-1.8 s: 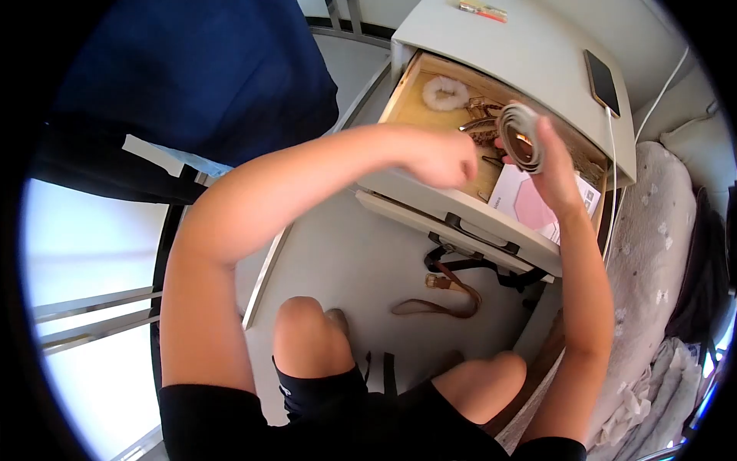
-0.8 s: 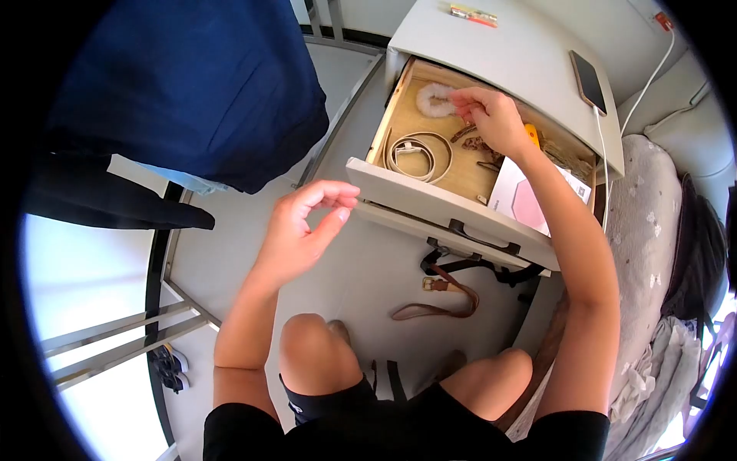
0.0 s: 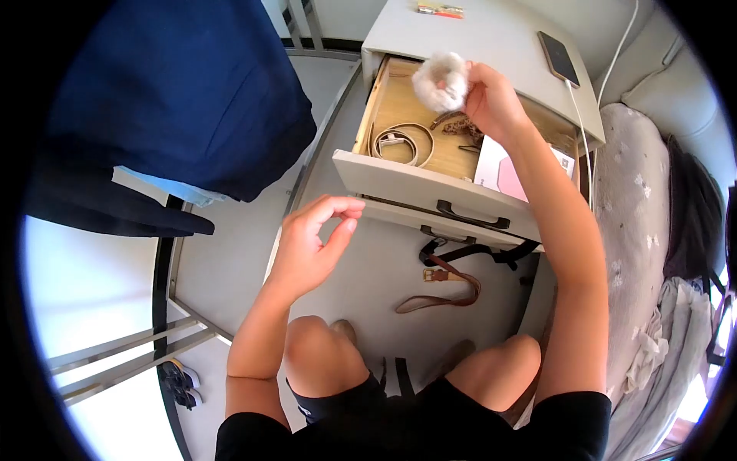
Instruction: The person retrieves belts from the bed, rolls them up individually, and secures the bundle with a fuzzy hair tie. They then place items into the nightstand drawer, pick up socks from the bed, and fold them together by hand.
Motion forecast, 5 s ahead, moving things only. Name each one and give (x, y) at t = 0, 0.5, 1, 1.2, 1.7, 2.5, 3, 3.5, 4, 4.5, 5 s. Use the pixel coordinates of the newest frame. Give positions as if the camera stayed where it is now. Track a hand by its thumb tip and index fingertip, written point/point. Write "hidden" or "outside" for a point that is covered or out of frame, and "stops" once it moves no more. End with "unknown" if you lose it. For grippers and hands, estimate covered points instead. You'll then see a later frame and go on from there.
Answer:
white fuzzy hair tie: (441, 82) hidden hidden hidden hidden (511, 37) stops
black belt: (470, 249) (470, 249) (470, 249) (470, 249) (470, 249) (495, 276) (505, 297) (482, 260) (494, 286) (494, 314) (502, 255)
left hand: (350, 222)/(359, 207) (376, 240)/(386, 228) (393, 271)/(401, 257) (393, 281)/(402, 269) (435, 258)/(424, 245) (457, 279)/(474, 265) (534, 296)/(572, 277) (509, 261)/(535, 249) (494, 327)/(509, 305) (470, 399)/(495, 338) (505, 271)/(519, 233)
right hand: (464, 71)/(445, 71) (537, 85)/(532, 88) (523, 38)/(522, 26) (540, 67)/(537, 55) (510, 270)/(507, 263) (525, 281)/(522, 275) (530, 388)/(502, 372) (512, 357)/(493, 297) (593, 295)/(603, 264) (558, 349)/(545, 298) (511, 367)/(480, 338)

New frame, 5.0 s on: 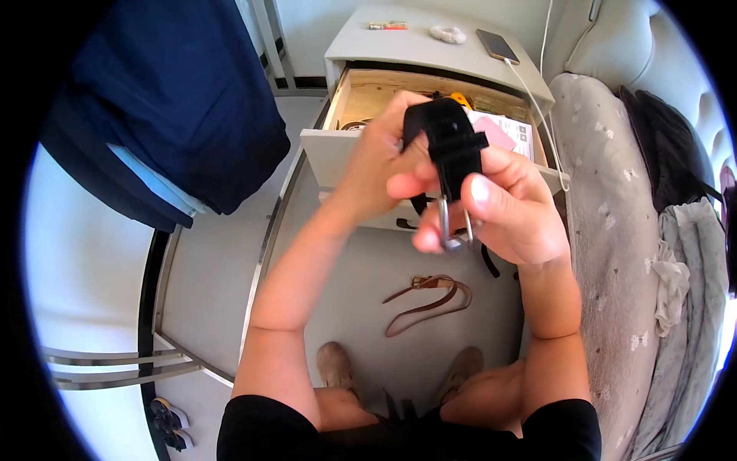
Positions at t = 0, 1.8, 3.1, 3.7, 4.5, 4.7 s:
black belt: (443, 138) (286, 170) (303, 137) (254, 180) (284, 145) (311, 235)
left hand: (447, 142)/(451, 115) (250, 83)/(275, 64) (305, 182)/(313, 97) (216, 104)/(226, 86) (234, 222)/(238, 116) (246, 199)/(326, 133)
right hand: (473, 186)/(426, 172) outside (326, 74)/(331, 167) (398, 284)/(398, 287) (444, 229)/(404, 195) (412, 242)/(369, 197)

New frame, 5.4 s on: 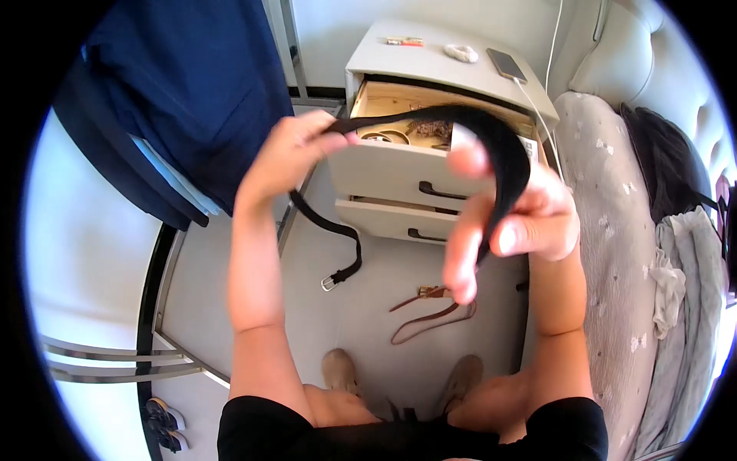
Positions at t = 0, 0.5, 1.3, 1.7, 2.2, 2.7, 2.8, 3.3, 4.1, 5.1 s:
black belt: (403, 116) (471, 127) (459, 188) (462, 177) (496, 148) (493, 150) (486, 168) (477, 189) (499, 142) (475, 170)
left hand: (343, 141)/(350, 138) (435, 206)/(440, 162) (421, 170)/(442, 177) (407, 111)/(444, 118) (464, 166)/(485, 181) (452, 216)/(460, 175) (435, 211)/(437, 180) (429, 188)/(418, 210) (485, 209)/(490, 210) (348, 99)/(407, 101)
right hand: (506, 225)/(442, 142) (467, 159)/(452, 134) (519, 197)/(459, 183) (524, 158)/(450, 150) (533, 166)/(492, 102) (470, 187)/(479, 148) (469, 217)/(485, 178) (540, 152)/(512, 192) (468, 180)/(476, 147) (487, 166)/(484, 197)

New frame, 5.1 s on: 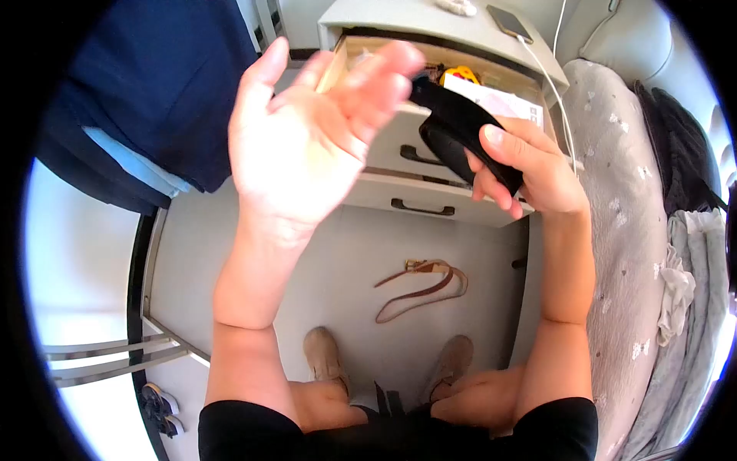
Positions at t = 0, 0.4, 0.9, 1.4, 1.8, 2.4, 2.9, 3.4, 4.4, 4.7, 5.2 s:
white fuzzy hair tie: (456, 6) (456, 6) (456, 6) (456, 6) (456, 6) (456, 6) (448, 5) (394, 1) (367, 62) (429, 11) (454, 19)
black belt: (466, 133) (459, 127) (442, 83) (460, 84) (392, 91) (361, 66) (282, 51) (298, 43) (379, 54) (416, 4) (456, 21)
left hand: (276, 43)/(363, 37) (459, 140)/(422, 60) (511, 132)/(430, 39) (514, 128)/(473, 79) (323, 55)/(421, 83) (377, 74)/(404, 44) (275, 34)/(305, 39) (316, 49)/(292, 49) (358, 89)/outside (210, 44)/(165, 11) (443, 312)/(489, 268)
right hand: (484, 128)/(479, 170) (522, 103)/(462, 129) (476, 98)/(465, 66) (437, 96)/(470, 46) (498, 105)/(479, 37) (383, 105)/(407, 38) (453, 3)/(454, 2) (366, 22)/outside (381, 85)/(351, 12) (430, 24)/outside (487, 16)/outside

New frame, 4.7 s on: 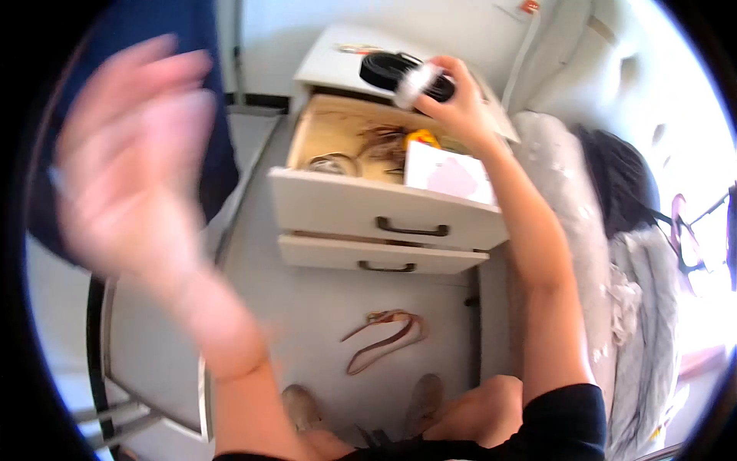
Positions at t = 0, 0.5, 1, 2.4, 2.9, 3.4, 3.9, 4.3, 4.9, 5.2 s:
black belt: (403, 76) (430, 90) stops
brown leather belt: (387, 338) (387, 338) (384, 336) (397, 310) (377, 228) (454, 206) (425, 226) (420, 288) (430, 272) (437, 278)
left hand: (250, 124)/(190, 47) (444, 365)/(480, 327) (449, 410)/(489, 377) (464, 343)/(462, 236) (346, 233)/(418, 195) (464, 277)/(450, 248) (396, 278)/(407, 262) (435, 323)/(449, 273) (460, 298)/(454, 246) (476, 291)/(470, 253)
right hand: (417, 101)/(431, 66) (464, 92)/(476, 58) (404, 323)/(395, 319) (456, 266)/(417, 277) (469, 256)/(442, 241) (474, 256)/(468, 237) (447, 274)/(439, 252) (453, 324)/(446, 320) (500, 258)/(441, 300) (490, 294)/(438, 299)

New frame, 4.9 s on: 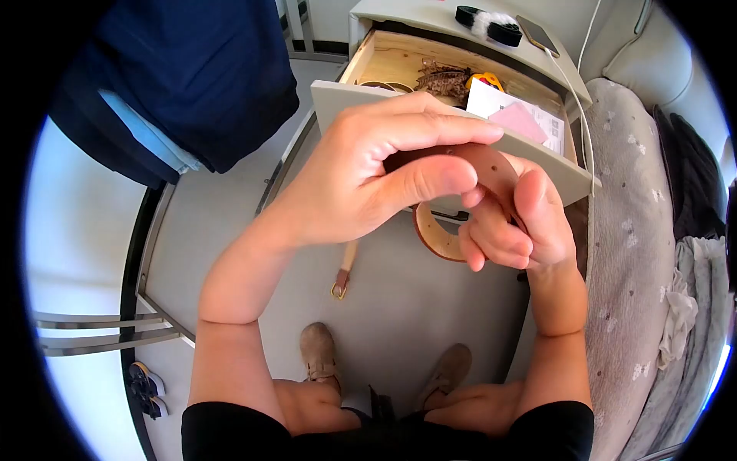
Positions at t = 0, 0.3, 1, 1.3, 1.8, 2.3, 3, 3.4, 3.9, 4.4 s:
brown leather belt: (466, 196) (472, 204) (454, 193) (436, 187) (574, 113) (499, 174) (501, 166) (529, 168) (520, 150) (505, 182)
left hand: (474, 185)/(484, 138) (490, 161)/(503, 149) (457, 55)/(444, 109) (369, 7)/(409, 62) (494, 166)/(503, 187) (432, 215)/(432, 182) (457, 102)/(494, 110) (497, 117)/(519, 120) (494, 215)/(488, 210) (465, 154)/(476, 161)
right hand: (541, 153)/(460, 205) (525, 202)/(452, 198) (526, 166)/(450, 182) (492, 179)/(432, 212) (554, 148)/(541, 69) (468, 231)/(491, 193) (574, 122)/(525, 158) (603, 138)/(551, 146) (469, 214)/(502, 168) (580, 152)/(519, 191)

